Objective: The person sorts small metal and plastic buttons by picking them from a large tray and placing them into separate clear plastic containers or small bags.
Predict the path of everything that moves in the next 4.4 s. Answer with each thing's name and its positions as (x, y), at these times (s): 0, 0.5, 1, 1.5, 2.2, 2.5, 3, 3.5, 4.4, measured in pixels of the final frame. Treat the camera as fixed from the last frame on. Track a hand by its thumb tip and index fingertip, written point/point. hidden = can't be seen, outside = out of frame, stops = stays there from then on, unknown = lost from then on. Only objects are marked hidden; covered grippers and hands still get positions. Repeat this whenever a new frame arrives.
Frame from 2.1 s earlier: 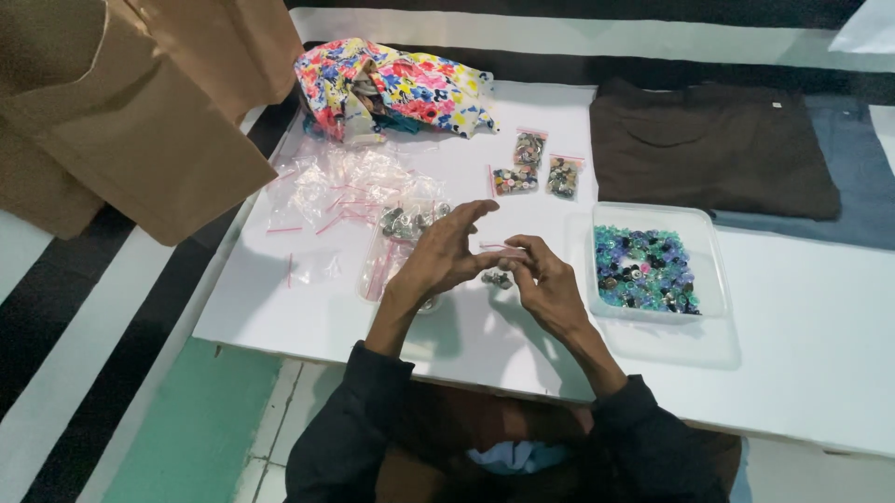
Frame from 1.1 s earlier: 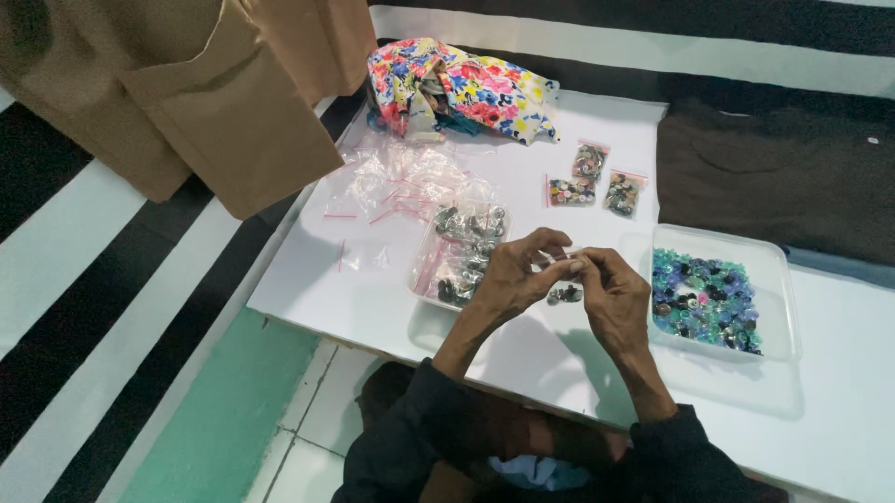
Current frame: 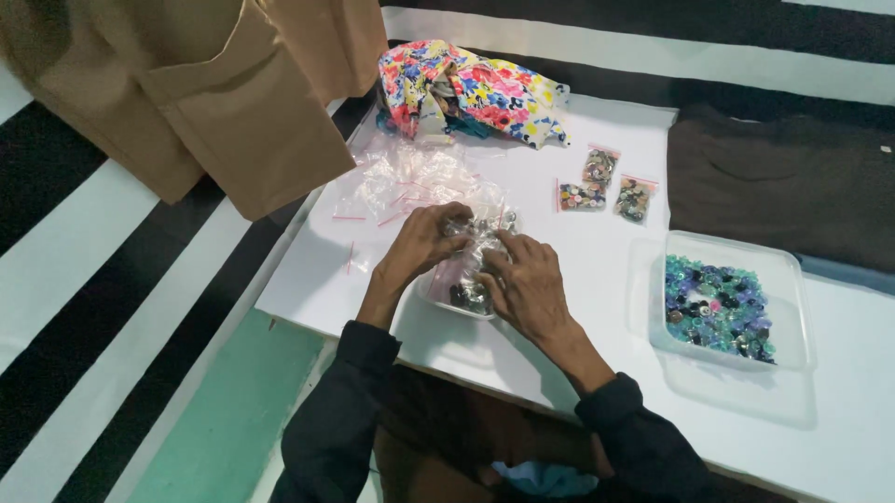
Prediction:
left hand: (472, 242)/(476, 218) (469, 247)/(463, 221) (469, 244)/(465, 221) (491, 228)/(488, 207) (716, 318)/(729, 307) (706, 331)/(710, 314) (703, 291)/(708, 284) (706, 282)/(726, 267) (708, 283)/(723, 275)
right hand: (478, 272)/(485, 257) (477, 274)/(478, 244) (481, 272)/(478, 253) (532, 269)/(538, 238) (790, 304)/(769, 301) (763, 319)/(750, 315) (744, 290)/(736, 270) (764, 278)/(755, 256) (759, 285)/(751, 281)

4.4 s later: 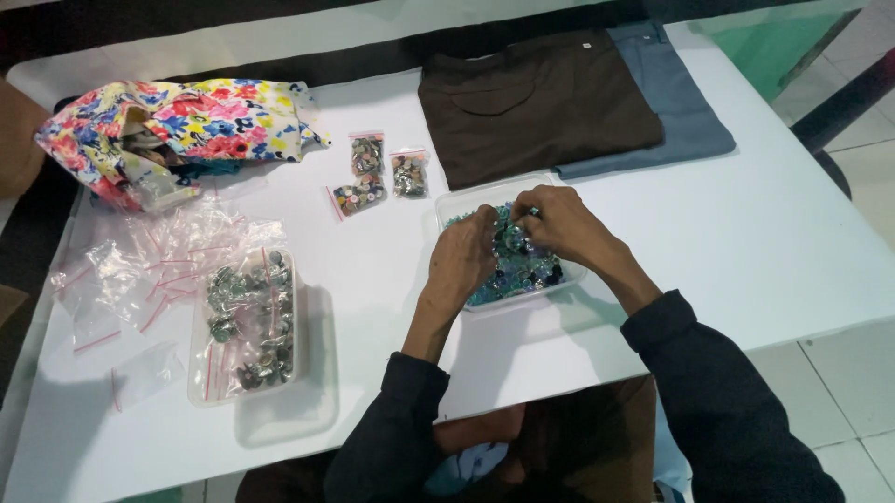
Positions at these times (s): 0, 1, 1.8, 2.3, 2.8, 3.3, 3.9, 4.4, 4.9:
few silver metal buttons: hidden hidden hidden (497, 224) (501, 223) (504, 222) (398, 259) (384, 280) (388, 281)
left hand: (483, 237)/(493, 224) (501, 242)/(504, 220) (489, 234)/(498, 229) (488, 234)/(498, 225) (491, 230)/(497, 219) (504, 237)/(507, 219) (396, 268)/(398, 254) (383, 292)/(384, 278) (386, 288)/(377, 263)
right hand: (521, 221)/(515, 219) (520, 235)/(504, 239) (511, 229)/(510, 237) (510, 226)/(501, 226) (521, 262)/(518, 256) (508, 223)/(504, 221) (403, 253)/(391, 248) (391, 282)/(387, 270) (392, 293)/(384, 272)

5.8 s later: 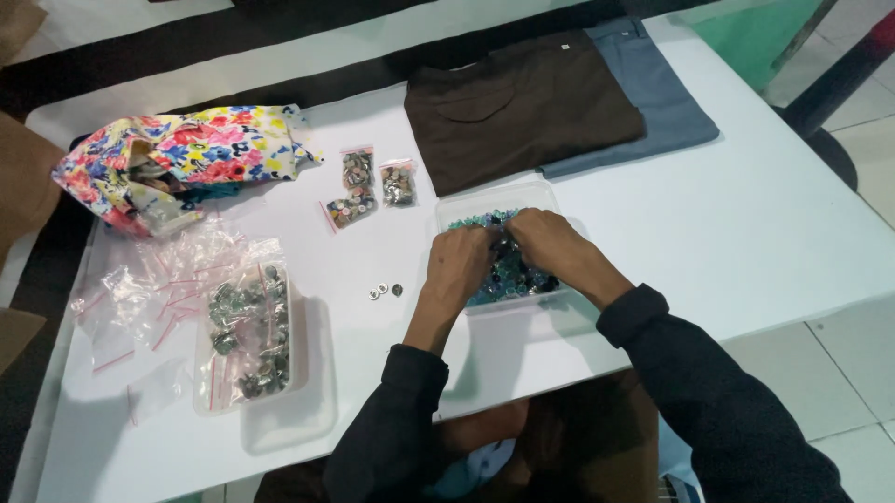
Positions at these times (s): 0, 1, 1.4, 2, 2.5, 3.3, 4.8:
left hand: (486, 250)/(494, 245) (483, 233)/(490, 208) (475, 224)/(489, 203) (474, 222)/(484, 207) (474, 225)/(485, 212) (484, 228)/(489, 216) (483, 240)/(497, 232)
right hand: (531, 247)/(525, 240) (511, 220)/(504, 218) (523, 244)/(510, 243) (521, 228)/(510, 229) (508, 234)/(508, 219) (513, 235)/(517, 229) (485, 244)/(482, 233)

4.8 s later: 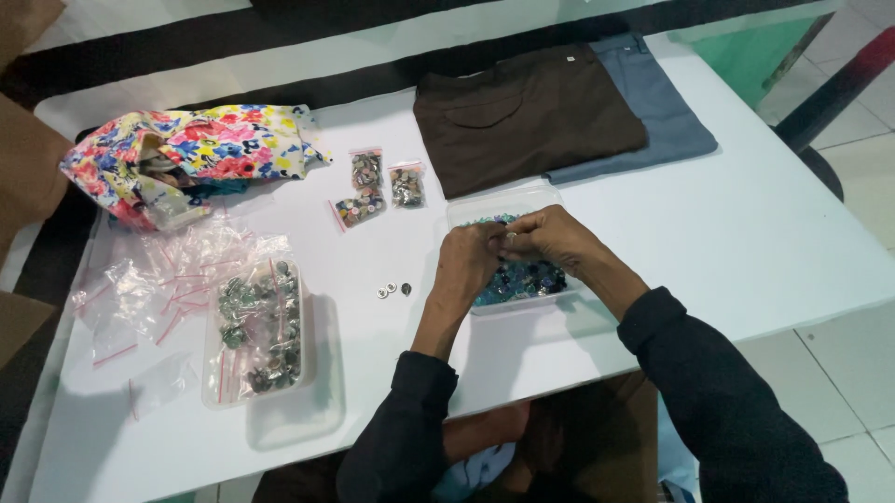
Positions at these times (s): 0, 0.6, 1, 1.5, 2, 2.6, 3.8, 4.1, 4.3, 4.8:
few silver metal buttons: (506, 238) (436, 253) (391, 305) (388, 305) (393, 297) stops
left hand: (493, 242)/(507, 234) (421, 259)/(437, 242) (382, 308)/(390, 300) (385, 314)/(370, 282) (394, 311)/(385, 282) (478, 260)/(485, 252) (494, 251)/(500, 246) (486, 236)/(498, 228) (492, 256)/(504, 251) (503, 255)/(508, 241)
right hand: (497, 245)/(493, 235) (442, 253)/(429, 240) (404, 308)/(395, 302) (402, 310)/(405, 281) (400, 301)/(398, 281) (525, 243)/(513, 241) (515, 245)/(508, 241) (518, 240)/(513, 241) (532, 239)/(526, 236) (519, 240)/(513, 249)

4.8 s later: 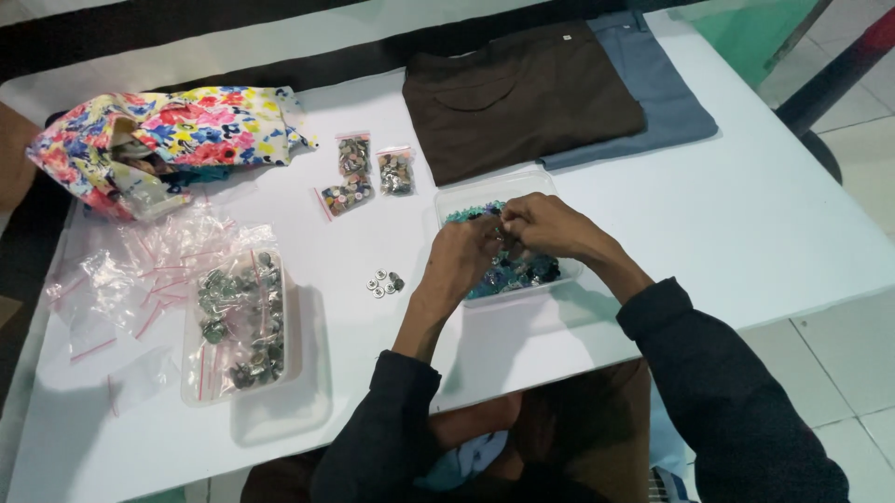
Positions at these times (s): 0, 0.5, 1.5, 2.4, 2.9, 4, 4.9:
few dark metal buttons: (499, 231) (481, 234) (436, 242) (386, 300) stops
left hand: (493, 244)/(499, 230) (482, 225)/(491, 211) (427, 249)/(426, 234) (372, 313)/(359, 296) (481, 253)/(483, 245) (485, 260)/(492, 252) (472, 235)/(480, 223)
right hand: (509, 229)/(503, 238) (519, 240)/(517, 235) (440, 241)/(436, 240) (389, 315)/(386, 298) (527, 225)/(534, 243) (518, 229)/(516, 224) (520, 230)/(518, 223)

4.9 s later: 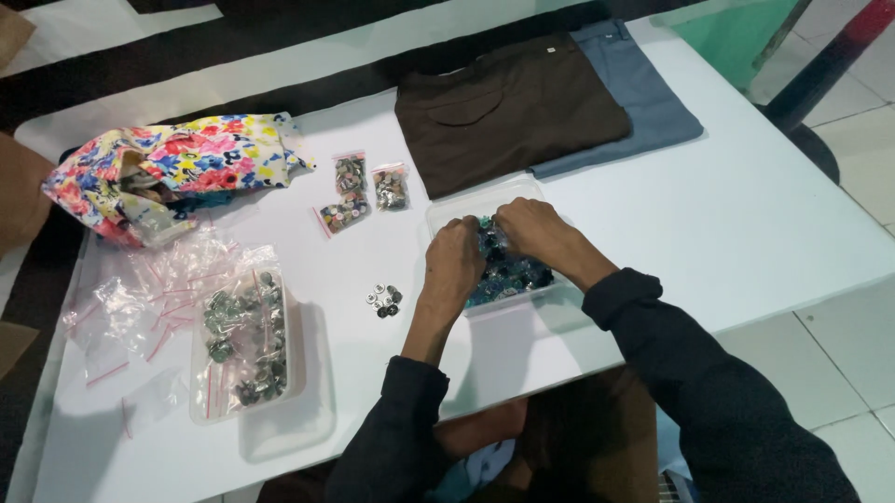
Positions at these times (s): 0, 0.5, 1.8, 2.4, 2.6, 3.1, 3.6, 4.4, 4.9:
few shiny metal buttons: hidden (491, 231) (421, 270) (376, 319) (383, 322) (387, 317) (384, 317) (360, 328) hidden
left hand: (466, 244)/(473, 232) (484, 237)/(490, 220) (420, 269)/(425, 265) (375, 334)/(357, 310) (378, 332)/(364, 309) (383, 327)/(366, 306) (379, 327)/(366, 307) (355, 351)/(342, 324) (161, 294)/(155, 282)
right hand: (514, 237)/(511, 230) (494, 230)/(495, 247) (427, 275)/(415, 262) (385, 326)/(381, 316) (385, 327)/(387, 300) (390, 323)/(397, 295) (395, 323)/(399, 294) (375, 329)/(373, 301) (198, 250)/(205, 235)

